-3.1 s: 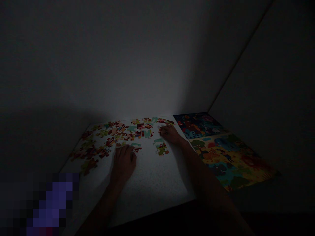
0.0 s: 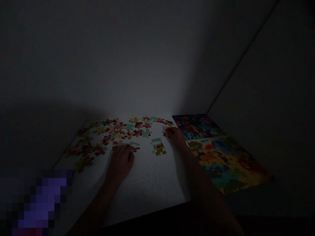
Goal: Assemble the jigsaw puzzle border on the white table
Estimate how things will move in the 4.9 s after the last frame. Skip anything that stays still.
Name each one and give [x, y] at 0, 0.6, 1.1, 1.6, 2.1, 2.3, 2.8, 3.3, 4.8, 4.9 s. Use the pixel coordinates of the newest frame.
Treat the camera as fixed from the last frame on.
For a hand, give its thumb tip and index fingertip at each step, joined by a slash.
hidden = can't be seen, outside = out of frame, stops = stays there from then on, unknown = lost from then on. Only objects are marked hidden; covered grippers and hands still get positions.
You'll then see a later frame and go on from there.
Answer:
left hand: [131, 153]/[133, 149] [132, 153]/[136, 149] [134, 153]/[136, 148] [133, 152]/[136, 148] [133, 153]/[136, 148] [134, 152]/[136, 148] [127, 152]/[130, 141] [113, 154]/[105, 136] [136, 152]/[134, 145] [135, 152]/[134, 145]
right hand: [167, 131]/[166, 130] [164, 135]/[163, 132] [166, 131]/[162, 129] [169, 131]/[168, 125] [177, 129]/[175, 121] [183, 128]/[183, 122] [181, 128]/[179, 123] [176, 131]/[173, 127] [144, 142]/[142, 139] [149, 140]/[143, 137]

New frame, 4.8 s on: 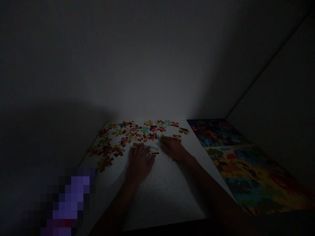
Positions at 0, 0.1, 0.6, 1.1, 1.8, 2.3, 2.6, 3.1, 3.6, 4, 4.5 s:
left hand: [152, 156]/[150, 148] [151, 156]/[150, 148] [150, 154]/[148, 148] [148, 152]/[148, 143] [154, 140]/[154, 134] [154, 139]/[155, 135] [154, 140]/[156, 136] [153, 139]/[155, 138] [152, 140]/[155, 138] [154, 139]/[156, 137] [156, 139]/[157, 137]
right hand: [160, 145]/[158, 142] [165, 144]/[158, 140] [175, 136]/[170, 133] [171, 137]/[168, 135] [170, 137]/[168, 136] [165, 122]/[162, 121] [156, 127]/[152, 126] [154, 131]/[151, 130] [166, 123]/[161, 122] [170, 122]/[165, 122] [171, 124]/[167, 122]

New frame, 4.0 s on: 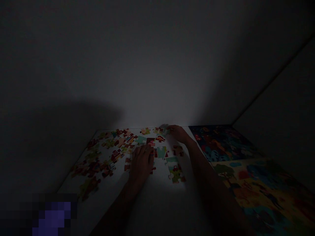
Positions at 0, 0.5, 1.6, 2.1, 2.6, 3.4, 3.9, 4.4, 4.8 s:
right hand: [170, 131]/[165, 130] [171, 132]/[166, 129] [162, 133]/[159, 131] [159, 133]/[160, 129] [159, 134]/[163, 129] [163, 132]/[163, 130] [163, 132]/[163, 129] [164, 131]/[164, 129] [167, 133]/[166, 129]

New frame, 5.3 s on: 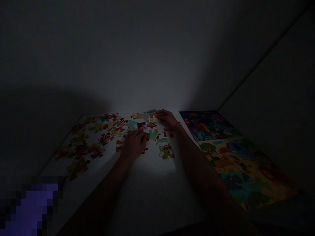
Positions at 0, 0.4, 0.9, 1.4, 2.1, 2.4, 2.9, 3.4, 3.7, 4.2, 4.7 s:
cream, yellow and brown puzzle piece: [153, 119] [153, 118] [154, 117] [163, 135] [168, 153] [171, 165] [169, 168] [171, 169] [171, 168] [172, 166] [171, 165]
left hand: [145, 135]/[147, 136] [146, 136]/[147, 135] [145, 136]/[147, 135] [145, 136]/[147, 136] [146, 135]/[147, 136] [151, 140]/[153, 138] [162, 153]/[168, 151] stops
right hand: [157, 117]/[157, 114] [157, 118]/[156, 114] [159, 116]/[158, 112] [167, 131]/[168, 129] [174, 150]/[175, 147] [178, 162]/[176, 160] [175, 167]/[173, 162] [174, 174]/[175, 161] [168, 174]/[178, 163] [170, 171]/[176, 161] [170, 170]/[174, 160]

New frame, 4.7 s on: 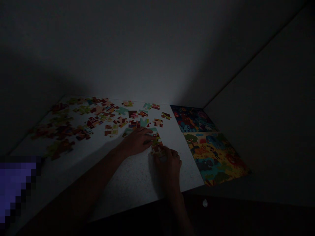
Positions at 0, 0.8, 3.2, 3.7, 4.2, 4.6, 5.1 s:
left hand: [151, 142]/[155, 140] [151, 142]/[155, 140] [141, 130]/[143, 125] stops
right hand: [157, 155]/[162, 147] [164, 153]/[168, 146] [142, 112]/[140, 110] [127, 106]/[126, 105] [131, 108]/[132, 109] [134, 110]/[135, 106] unknown

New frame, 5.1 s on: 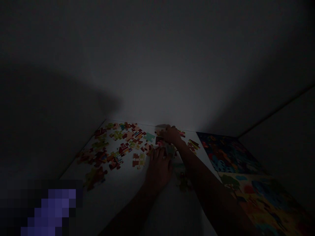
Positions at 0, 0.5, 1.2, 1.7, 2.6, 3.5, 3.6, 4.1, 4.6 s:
yellow-green puzzle piece with orange patch: hidden hidden [161, 130] [164, 129] [187, 170] [190, 200] [188, 198] [189, 193] [189, 195]
left hand: [169, 162]/[171, 156] [168, 162]/[170, 155] [169, 161]/[171, 156] [170, 161]/[171, 155] [171, 161]/[172, 155] [184, 180]/[186, 178] stops

